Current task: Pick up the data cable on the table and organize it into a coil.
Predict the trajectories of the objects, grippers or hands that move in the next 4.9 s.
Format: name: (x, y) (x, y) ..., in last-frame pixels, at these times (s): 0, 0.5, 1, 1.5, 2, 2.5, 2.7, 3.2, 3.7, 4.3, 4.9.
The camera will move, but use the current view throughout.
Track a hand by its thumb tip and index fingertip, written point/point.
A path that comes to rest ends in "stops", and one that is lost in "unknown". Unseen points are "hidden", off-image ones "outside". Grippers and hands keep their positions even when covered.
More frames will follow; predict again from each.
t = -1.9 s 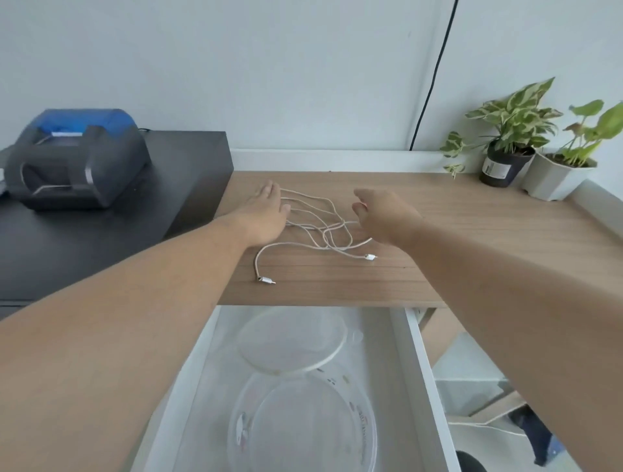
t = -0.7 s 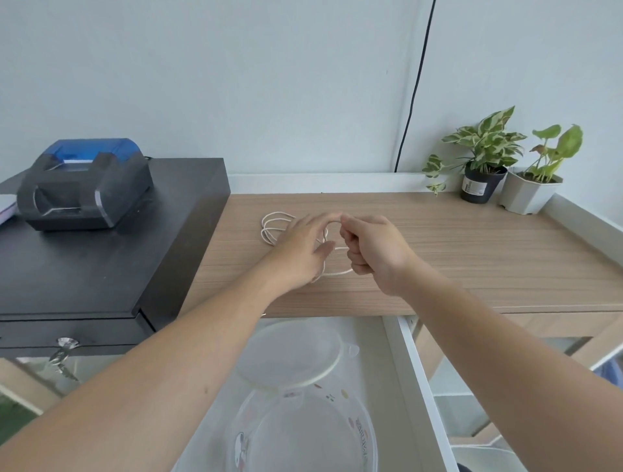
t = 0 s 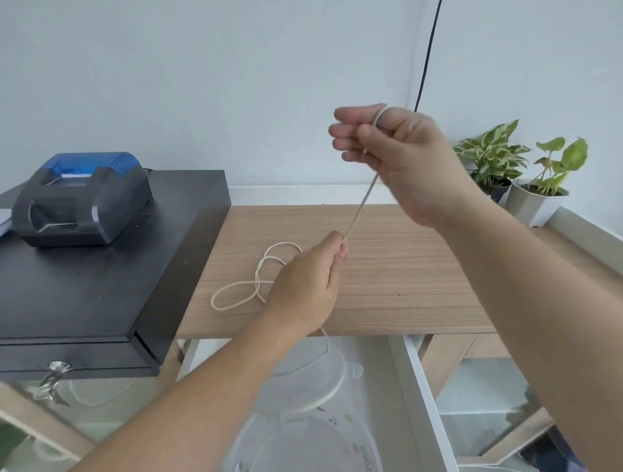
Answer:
white data cable: (348, 234) (351, 208) (324, 212) (303, 329) (356, 224) (357, 217) (344, 206) (353, 252) (316, 246) (331, 221) (333, 253)
left hand: (338, 247)/(342, 258) (338, 195)/(337, 215) (295, 199)/(299, 218) (350, 215)/(347, 236) (356, 231)/(346, 258) (338, 191)/(324, 209) (348, 221)/(348, 239) (350, 254)/(346, 251) (366, 216)/(333, 232) (321, 177)/(346, 213) (311, 223)/(347, 252)
right hand: (358, 140)/(338, 130) (363, 208)/(364, 255) (348, 267)/(357, 318) (354, 202)/(350, 233) (416, 94)/(373, 107) (366, 240)/(364, 271) (406, 150)/(373, 164) (364, 155)/(348, 138) (376, 199)/(394, 219) (370, 189)/(388, 221) (367, 206)/(380, 232)

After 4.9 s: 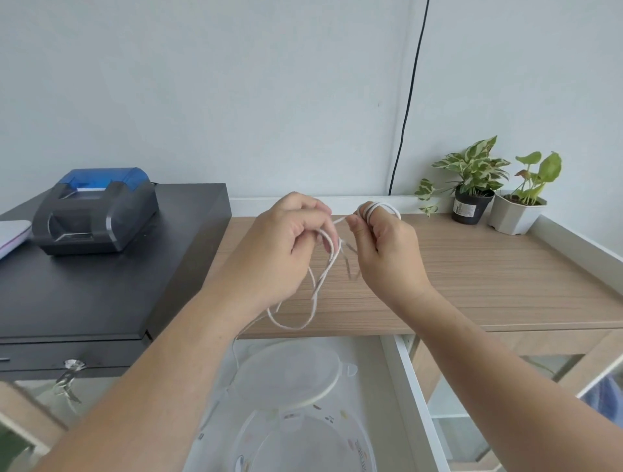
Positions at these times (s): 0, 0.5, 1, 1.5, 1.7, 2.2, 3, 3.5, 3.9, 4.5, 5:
white data cable: (327, 258) (311, 225) (315, 203) (310, 218) (327, 254) (338, 261) (340, 280) (329, 316) (354, 287) (350, 163) (379, 146)
left hand: (306, 229)/(338, 255) (309, 235)/(306, 214) (236, 217)/(243, 223) (260, 213)/(273, 201) (314, 201)/(326, 199) (320, 189)/(339, 199) (334, 320)/(313, 376) (350, 216)/(355, 234) (341, 312)/(352, 295) (343, 147)/(319, 195) (352, 229)/(340, 270)
right hand: (357, 215)/(368, 238) (384, 196)/(388, 220) (447, 181)/(437, 198) (418, 180)/(413, 202) (410, 180)/(407, 201) (402, 194)/(399, 215) (409, 207)/(403, 222) (342, 165)/(345, 195) (405, 61)/(402, 93) (351, 166)/(350, 208) (387, 93)/(346, 116)

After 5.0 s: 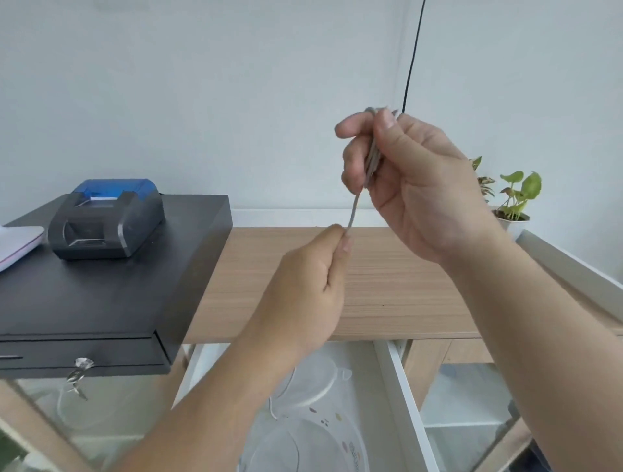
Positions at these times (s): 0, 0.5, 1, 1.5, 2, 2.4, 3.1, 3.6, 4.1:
white data cable: (370, 165) (363, 270) (368, 213) (428, 145) (433, 82) (386, 106) (405, 259) (375, 203) (445, 133)
left hand: (347, 237)/(336, 273) (331, 198)/(314, 227) (348, 209)/(321, 245) (389, 268)/(375, 304) (392, 370)/(374, 318) (377, 217)/(390, 241) (327, 174)/(306, 218) (379, 207)/(350, 255) (375, 276)/(357, 314)
right hand: (377, 122)/(342, 140) (352, 284)/(339, 311) (365, 206)/(345, 242) (438, 118)/(377, 132) (468, 19)/(406, 19) (392, 52)/(337, 67) (398, 261)/(388, 321) (365, 206)/(340, 238) (468, 99)/(395, 116)

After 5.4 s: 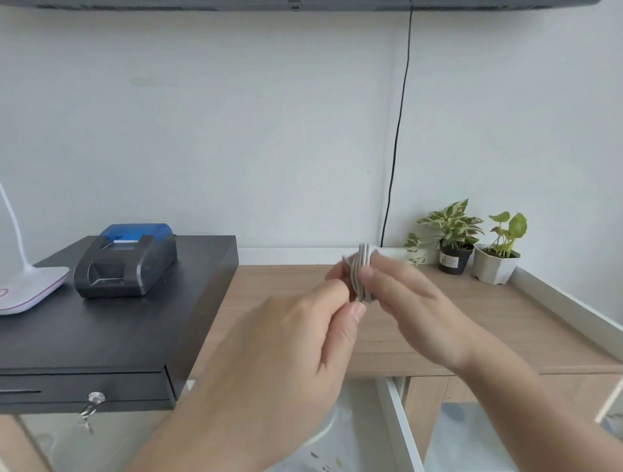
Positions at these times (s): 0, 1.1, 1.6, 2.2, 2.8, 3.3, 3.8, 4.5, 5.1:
white data cable: (361, 272) (348, 309) (349, 351) (376, 311) (371, 330) (349, 326) (330, 307) (315, 323) (317, 344)
left hand: (371, 303)/(367, 337) (351, 301)/(332, 334) (324, 283)/(335, 289) (324, 308)/(340, 324) (350, 313)/(352, 356) (336, 309)/(357, 312) (314, 301)/(331, 297) (309, 327)/(304, 324) (297, 348)/(305, 334)
right hand: (360, 268)/(337, 289) (339, 306)/(337, 332) (339, 368)/(311, 386) (384, 296)/(336, 333) (358, 313)/(330, 357) (345, 300)/(315, 326) (325, 323)/(317, 316) (325, 338)/(326, 326) (345, 340)/(334, 327)

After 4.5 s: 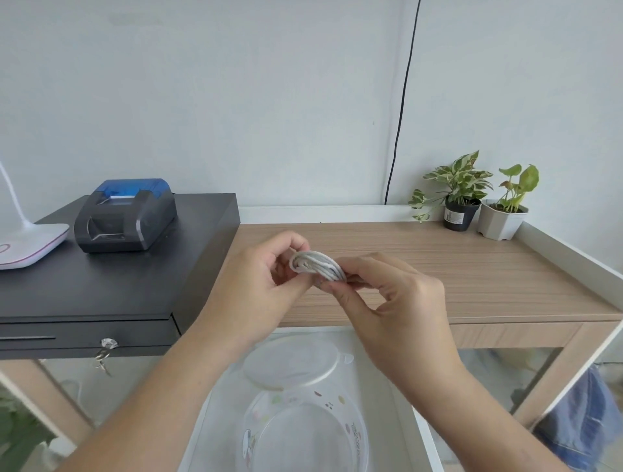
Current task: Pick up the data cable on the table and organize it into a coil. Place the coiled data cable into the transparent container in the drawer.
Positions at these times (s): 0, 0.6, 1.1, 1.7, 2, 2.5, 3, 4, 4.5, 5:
white data cable: (318, 266) (320, 287) (311, 352) (300, 446) (300, 463) (303, 457) (304, 452) (297, 456) stops
translucent round plastic lid: (291, 361) (291, 361) (291, 361) (291, 361) (291, 361) (291, 361) (291, 361) (288, 359) (298, 425) (299, 433)
left hand: (312, 274)/(307, 270) (300, 295)/(307, 280) (290, 356)/(293, 343) (274, 446)/(278, 447) (274, 453)/(269, 457) (291, 450)/(276, 458) (279, 438)/(286, 449) (268, 378)/(245, 349) (276, 469)/(255, 386) (271, 468)/(255, 396)
right hand: (328, 282)/(329, 270) (348, 284)/(337, 273) (339, 342)/(326, 329) (325, 436)/(319, 435) (325, 450)/(324, 450) (328, 445)/(314, 452) (330, 437)/(320, 449) (333, 350)/(339, 356) (350, 419)/(362, 411) (347, 432)/(353, 417)

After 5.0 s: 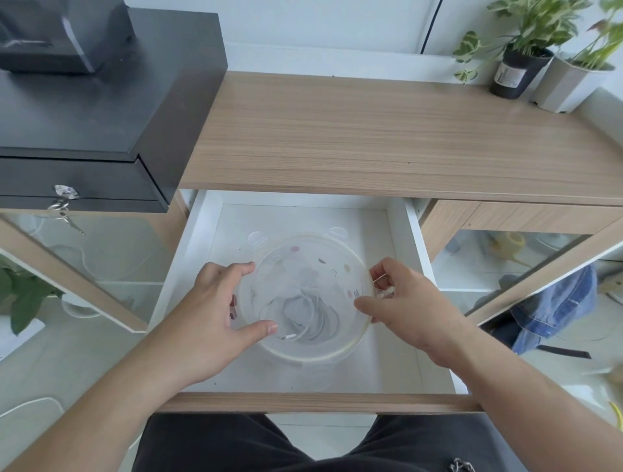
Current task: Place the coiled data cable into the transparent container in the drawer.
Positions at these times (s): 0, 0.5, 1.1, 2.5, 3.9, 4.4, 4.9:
white data cable: (302, 316) (302, 316) (302, 316) (301, 328) (300, 341) (310, 308) (313, 303)
translucent round plastic lid: (305, 297) (305, 297) (300, 242) (295, 232) stops
left hand: (276, 325)/(256, 260) (270, 313)/(254, 262) (257, 252)/(247, 235) (267, 305)/(269, 303) (281, 325)/(287, 315) (296, 302)/(296, 306) (297, 294)/(296, 308)
right hand: (356, 298)/(363, 285) (356, 295)/(369, 284) (358, 231)/(366, 234) (331, 306)/(324, 318) (308, 340)/(314, 338) (311, 306)/(305, 288) (317, 288)/(324, 279)

